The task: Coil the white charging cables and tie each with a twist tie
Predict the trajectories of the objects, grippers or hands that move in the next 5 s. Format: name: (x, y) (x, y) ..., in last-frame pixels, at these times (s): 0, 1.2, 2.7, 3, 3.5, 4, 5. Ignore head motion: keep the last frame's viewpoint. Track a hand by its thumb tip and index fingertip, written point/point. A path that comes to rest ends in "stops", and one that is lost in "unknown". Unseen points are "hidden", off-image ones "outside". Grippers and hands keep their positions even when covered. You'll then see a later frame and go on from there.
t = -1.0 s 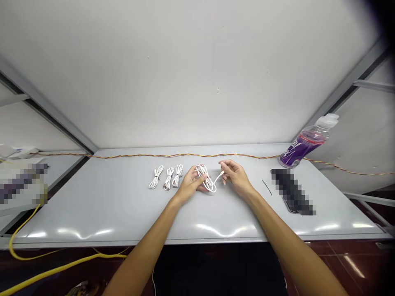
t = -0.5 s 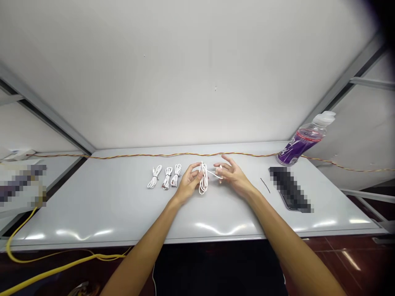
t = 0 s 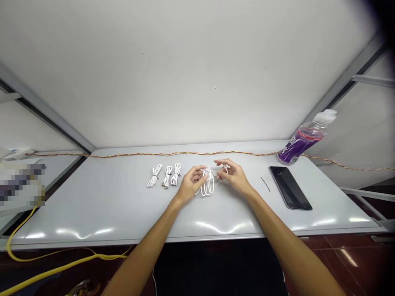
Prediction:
white charging cable: (208, 181) (210, 172) (217, 172) (223, 177) (220, 179) (223, 171) (221, 177)
left hand: (208, 176)/(208, 168) (207, 176)/(206, 166) (192, 165)/(191, 166) (206, 174)/(205, 170) (211, 178)/(211, 175) (200, 171)/(200, 168) (211, 179)/(211, 177)
right hand: (218, 172)/(215, 163) (216, 181)/(210, 160) (223, 165)/(221, 170) (222, 169)/(223, 171) (218, 174)/(221, 176) (226, 165)/(228, 154) (232, 159)/(235, 157)

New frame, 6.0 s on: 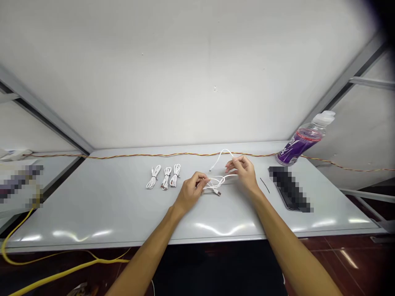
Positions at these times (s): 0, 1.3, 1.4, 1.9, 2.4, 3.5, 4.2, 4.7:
white charging cable: (218, 178) (209, 178) (205, 179) (222, 188) (237, 194) (216, 179) (214, 184) (225, 184)
left hand: (208, 181)/(208, 182) (205, 176)/(203, 179) (202, 174)/(199, 177) (198, 171)/(199, 170) (199, 173)/(201, 166) (211, 181)/(211, 184) (196, 167)/(197, 172) (203, 178)/(207, 173)
right hand: (233, 159)/(234, 165) (216, 192)/(214, 195) (213, 208)/(211, 212) (246, 214)/(243, 219) (282, 194)/(277, 194) (211, 186)/(209, 188) (229, 198)/(231, 210) (263, 185)/(267, 191)

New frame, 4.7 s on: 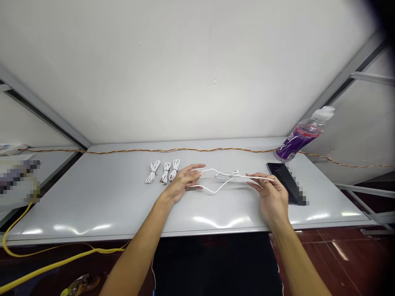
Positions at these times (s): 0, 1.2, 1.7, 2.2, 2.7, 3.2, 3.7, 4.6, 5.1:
white charging cable: (223, 178) (224, 183) (215, 192) (210, 191) (203, 189) (201, 196) (207, 204) (210, 169) (215, 170)
left hand: (201, 172)/(206, 167) (219, 198)/(223, 192) (167, 174)/(165, 163) (144, 174)/(139, 167) (96, 169)/(97, 168) (80, 183)/(78, 181) (90, 182)/(92, 177) (200, 185)/(201, 177) (214, 180)/(214, 172)
right hand: (261, 179)/(264, 185) (257, 175)/(248, 174) (288, 173)/(281, 170) (295, 177)/(290, 174) (300, 179)/(296, 177) (332, 182)/(327, 180) (314, 176)/(302, 171) (238, 178)/(233, 187) (246, 165)/(244, 177)

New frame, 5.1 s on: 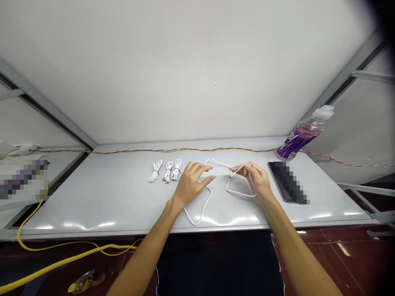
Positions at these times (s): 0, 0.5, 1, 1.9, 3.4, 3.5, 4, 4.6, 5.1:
white charging cable: (216, 169) (206, 174) (209, 172) (215, 176) (231, 175) (239, 173) (239, 175) (230, 169) (226, 168)
left hand: (214, 178)/(214, 171) (227, 174)/(220, 163) (217, 166)/(216, 161) (218, 169)/(220, 171) (224, 176)/(221, 168) (227, 185)/(224, 176) (230, 182)/(232, 187) (222, 182)/(235, 189) (210, 161)/(215, 160)
right hand: (246, 164)/(244, 175) (235, 152)/(229, 158) (218, 166)/(217, 169) (225, 161)/(223, 164) (241, 151)/(240, 157) (244, 150)/(243, 156) (239, 152)/(236, 156) (229, 160)/(224, 170) (226, 155)/(223, 159)

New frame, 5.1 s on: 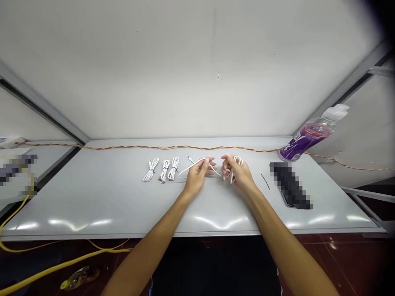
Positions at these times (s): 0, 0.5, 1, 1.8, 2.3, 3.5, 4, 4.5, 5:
white charging cable: (227, 169) (223, 167) (235, 166) (233, 174) (226, 170) (222, 172) (217, 170) (215, 164) (217, 166)
black twist tie: (266, 181) (266, 181) (266, 181) (266, 181) (266, 181) (266, 181) (266, 181) (261, 178) (212, 170)
left hand: (209, 160)/(215, 159) (223, 174)/(225, 159) (207, 159)/(210, 169) (220, 175)/(218, 164) (222, 175)/(227, 172) (228, 182)/(232, 173) (220, 171)/(225, 173) (216, 168)/(217, 174) (218, 173)/(223, 166)
right hand: (228, 155)/(223, 159) (223, 160)/(220, 169) (238, 154)/(232, 163) (228, 164)/(220, 160) (221, 162)/(215, 163) (223, 163)/(216, 171) (236, 162)/(236, 155) (264, 179)/(265, 184) (218, 171)/(219, 171)

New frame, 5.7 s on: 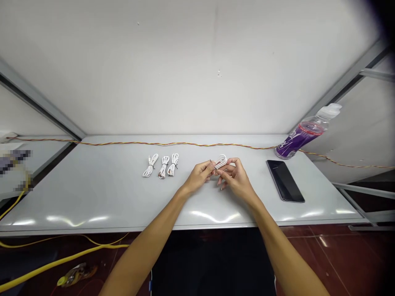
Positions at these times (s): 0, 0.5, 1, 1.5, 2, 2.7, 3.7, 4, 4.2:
white charging cable: (220, 164) (220, 167) (219, 169) (221, 169) (222, 167) (223, 167) (219, 178) (218, 183) (218, 185)
black twist tie: (214, 166) (214, 168) (213, 169) (214, 169) (213, 170) (216, 170) (217, 174) (216, 177) (215, 178)
left hand: (215, 163)/(215, 173) (215, 163)/(215, 173) (215, 165)/(214, 172) (217, 166)/(214, 171) (219, 166)/(225, 164) (219, 167)/(225, 170) (220, 170)/(218, 176) (219, 173)/(217, 181) (220, 175)/(220, 182)
right hand: (221, 170)/(228, 166) (220, 173)/(219, 162) (222, 176)/(217, 165) (221, 175)/(221, 167) (224, 172)/(223, 164) (224, 174)/(225, 167) (229, 178)/(217, 178) (226, 181)/(217, 177) (227, 182)/(215, 179)

